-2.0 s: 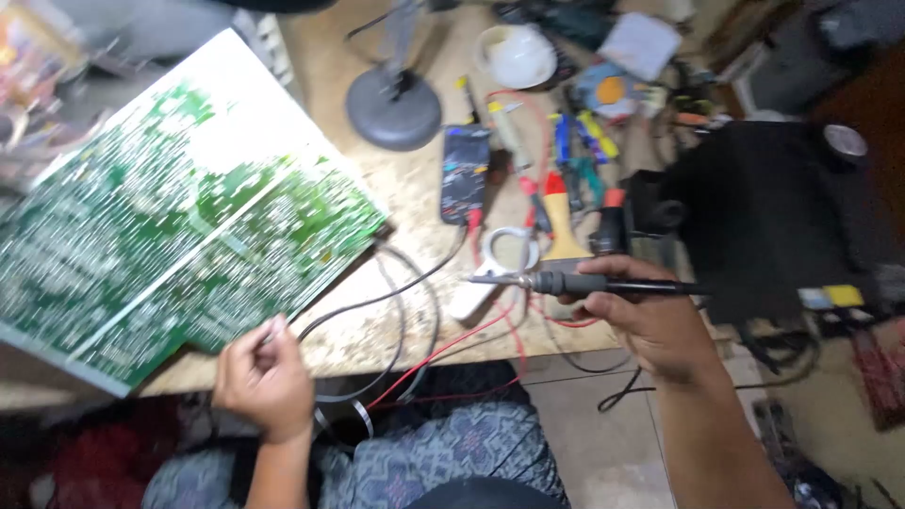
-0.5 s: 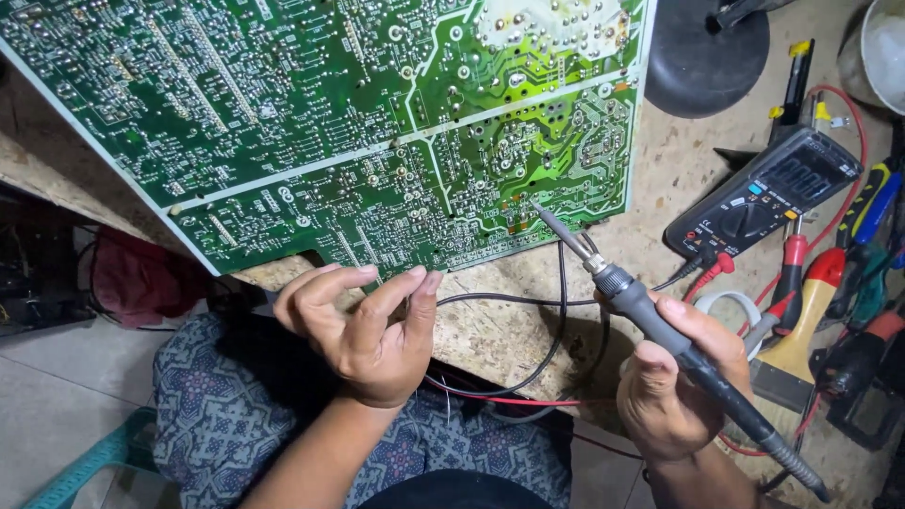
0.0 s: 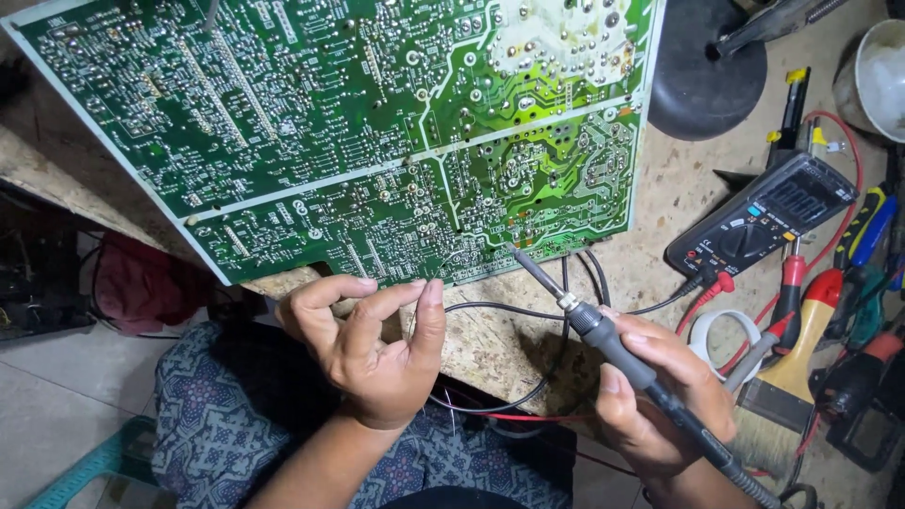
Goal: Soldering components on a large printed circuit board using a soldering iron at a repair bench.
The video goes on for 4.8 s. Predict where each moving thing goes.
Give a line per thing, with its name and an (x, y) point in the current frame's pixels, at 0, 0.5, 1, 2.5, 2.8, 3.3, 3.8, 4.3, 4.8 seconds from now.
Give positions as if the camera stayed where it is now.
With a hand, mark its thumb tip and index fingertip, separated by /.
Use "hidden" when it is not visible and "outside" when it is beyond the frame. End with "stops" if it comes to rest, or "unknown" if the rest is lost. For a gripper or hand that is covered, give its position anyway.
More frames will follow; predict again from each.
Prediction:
soldering iron: (632, 368) (600, 366) (589, 364) (583, 354) (583, 354) (583, 355) (584, 357) (592, 360) (589, 365)
thin solder wire: (444, 274) (456, 261) (458, 255) (461, 254) (460, 254) (460, 254) (461, 254) (459, 259) (463, 263)
left hand: (433, 285)/(417, 292) (451, 270)/(436, 270) (452, 259)/(441, 270) (460, 258)/(449, 269) (459, 257)/(450, 270) (459, 258)/(451, 268) (461, 256)/(451, 269) (453, 259)/(448, 274) (459, 262)/(453, 277)
right hand: (611, 368)/(632, 337) (570, 362)/(588, 344) (562, 360)/(578, 342) (559, 356)/(573, 336) (557, 353)/(573, 335) (560, 355)/(574, 334) (558, 355)/(574, 334) (568, 360)/(586, 340) (563, 359)/(581, 342)

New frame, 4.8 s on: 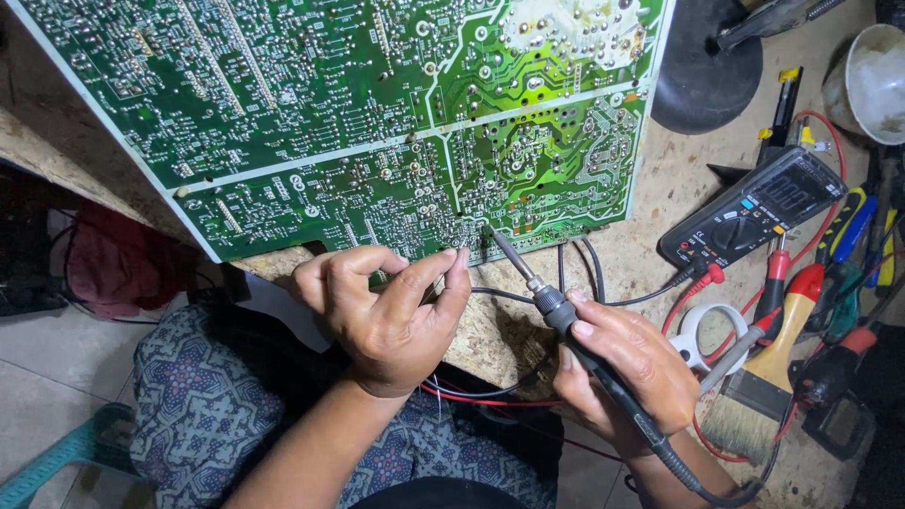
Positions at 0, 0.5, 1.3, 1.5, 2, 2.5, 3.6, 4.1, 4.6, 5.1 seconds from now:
right hand: (559, 345)/(579, 328) (560, 345)/(576, 324) (559, 347)/(574, 322) (561, 347)/(576, 324) (561, 352)/(579, 332) (549, 353)/(563, 338) (551, 355)/(563, 333) (551, 352)/(563, 333) (562, 362)/(583, 338) (546, 355)/(567, 340)

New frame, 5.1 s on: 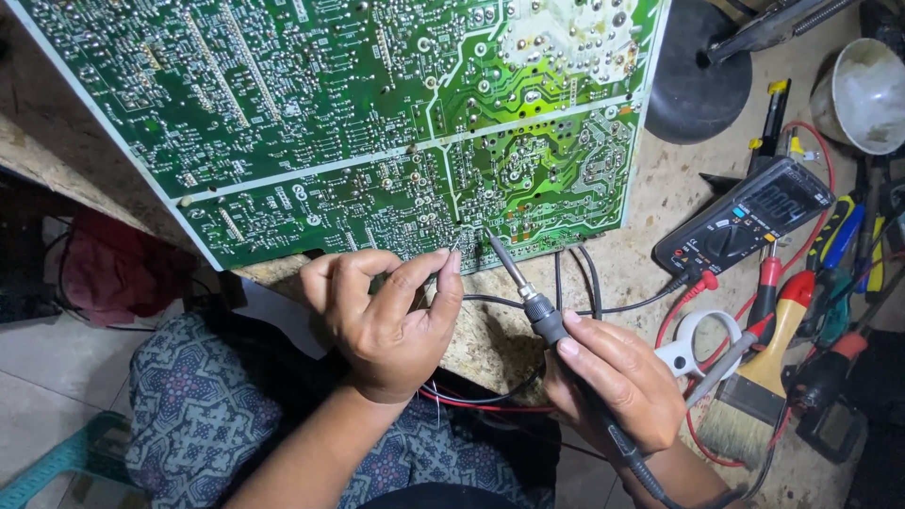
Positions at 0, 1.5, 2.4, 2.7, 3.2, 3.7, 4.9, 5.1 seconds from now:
soldering iron: (571, 359) (569, 356) (574, 357) (572, 355) (571, 353) (570, 353) (712, 338) (699, 326)
left hand: (454, 253)/(443, 257) (452, 258)/(444, 257) (446, 258)/(446, 256) (446, 255)/(451, 252) (444, 252)/(452, 254) (443, 250)/(451, 252) (444, 267)/(444, 263) (439, 265)/(442, 263)
right hand: (544, 361)/(565, 346) (544, 360)/(561, 340) (546, 358)/(570, 342) (546, 355)/(567, 338) (546, 354)/(565, 338) (546, 355)/(564, 339) (708, 381)/(724, 299) (693, 369)/(712, 299)

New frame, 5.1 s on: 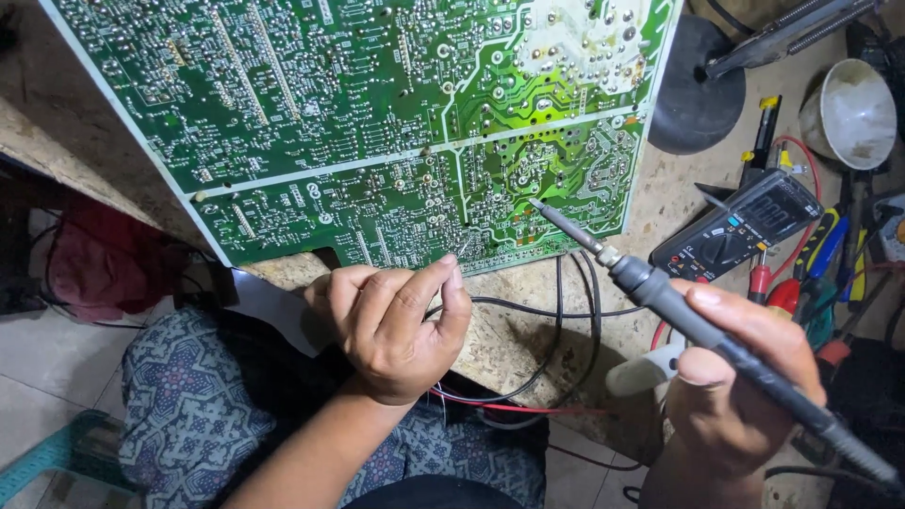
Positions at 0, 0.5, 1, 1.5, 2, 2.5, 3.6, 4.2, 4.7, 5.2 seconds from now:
soldering iron: (700, 329) (620, 349) (606, 344) (602, 341) (600, 339) (602, 339) (605, 345) (602, 342) (602, 342) (615, 347)
thin solder wire: (458, 256) (466, 250) (466, 245) (466, 242) (466, 240) (467, 239) (463, 243) (467, 242) (467, 240) (460, 246)
left hand: (451, 265)/(454, 263) (465, 259)/(460, 255) (465, 255)/(460, 249) (463, 252)/(461, 248) (461, 252)/(461, 247) (462, 250)/(463, 248) (461, 251)/(460, 250) (463, 252)/(463, 249) (463, 249)/(464, 249) (460, 259)/(452, 252)
right hand: (695, 370)/(712, 304) (598, 350)/(621, 321) (582, 343)/(603, 318) (578, 342)/(596, 315) (576, 340)/(594, 314) (576, 341)/(594, 315) (582, 344)/(600, 319) (579, 340)/(597, 315) (577, 343)/(595, 316) (593, 350)/(614, 320)

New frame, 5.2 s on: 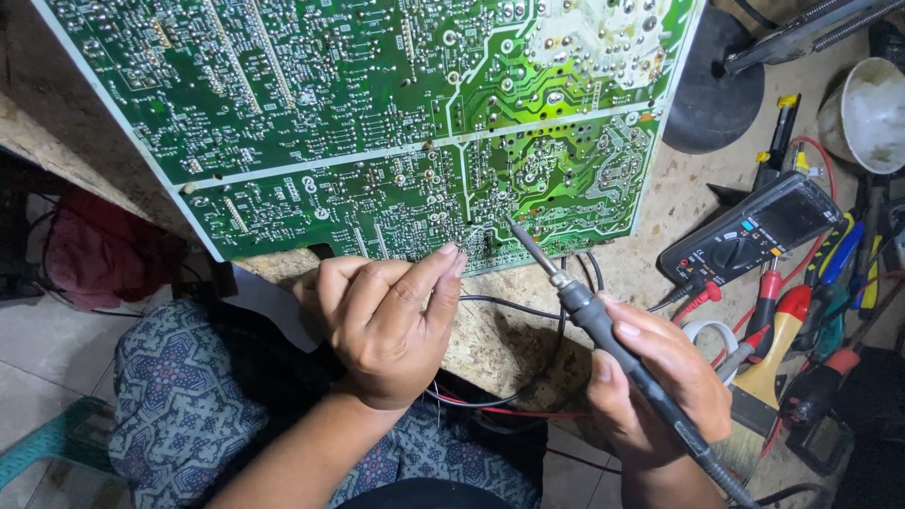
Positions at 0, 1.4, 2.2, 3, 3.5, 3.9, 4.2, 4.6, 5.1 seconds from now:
soldering iron: (622, 356) (631, 336) (630, 334) (633, 340) (631, 338) (630, 336) (630, 338) (630, 338) (678, 348)
thin solder wire: (462, 246) (442, 243) (443, 239) (438, 240) (441, 248) (444, 246) (444, 246) (441, 246) (434, 246)
left hand: (462, 260)/(454, 252) (438, 249)/(429, 251) (438, 247)/(431, 245) (434, 245)/(424, 248) (438, 252)/(430, 253) (441, 250)/(433, 252) (442, 250)/(433, 251) (440, 247)/(430, 250) (432, 247)/(425, 251)
right hand: (599, 359)/(622, 327) (601, 339)/(622, 307) (600, 336)/(621, 305) (603, 342)/(625, 311) (600, 339)/(622, 310) (601, 339)/(623, 309) (601, 339)/(621, 309) (601, 340)/(622, 308) (660, 352)/(688, 331)

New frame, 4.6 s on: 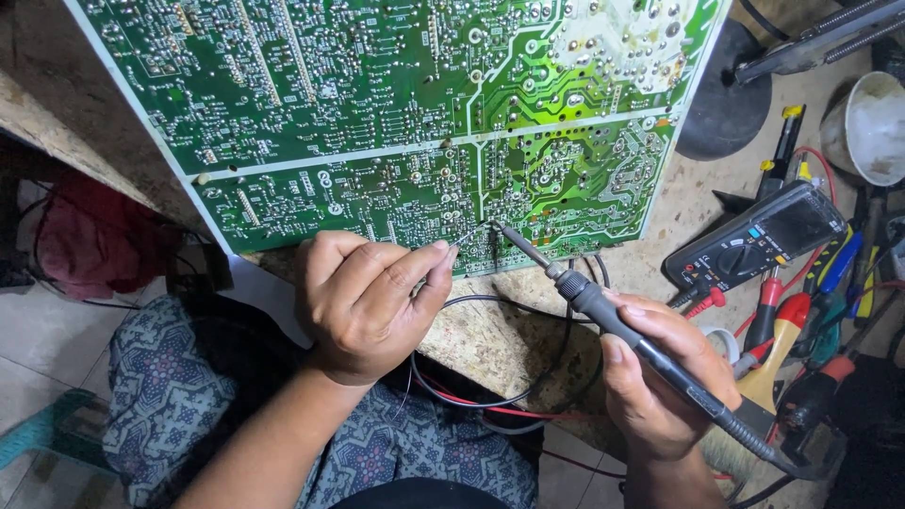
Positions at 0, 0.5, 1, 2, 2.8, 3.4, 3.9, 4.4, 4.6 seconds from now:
soldering iron: (639, 341) (687, 352) (687, 365) (634, 351) stops
left hand: (453, 246)/(445, 248) (446, 246)/(439, 250) (451, 257)/(444, 262) (453, 258)/(451, 265) stops
right hand: (610, 342)/(631, 311) (669, 355)/(696, 335) (670, 362)/(686, 343) (607, 348)/(626, 327) stops

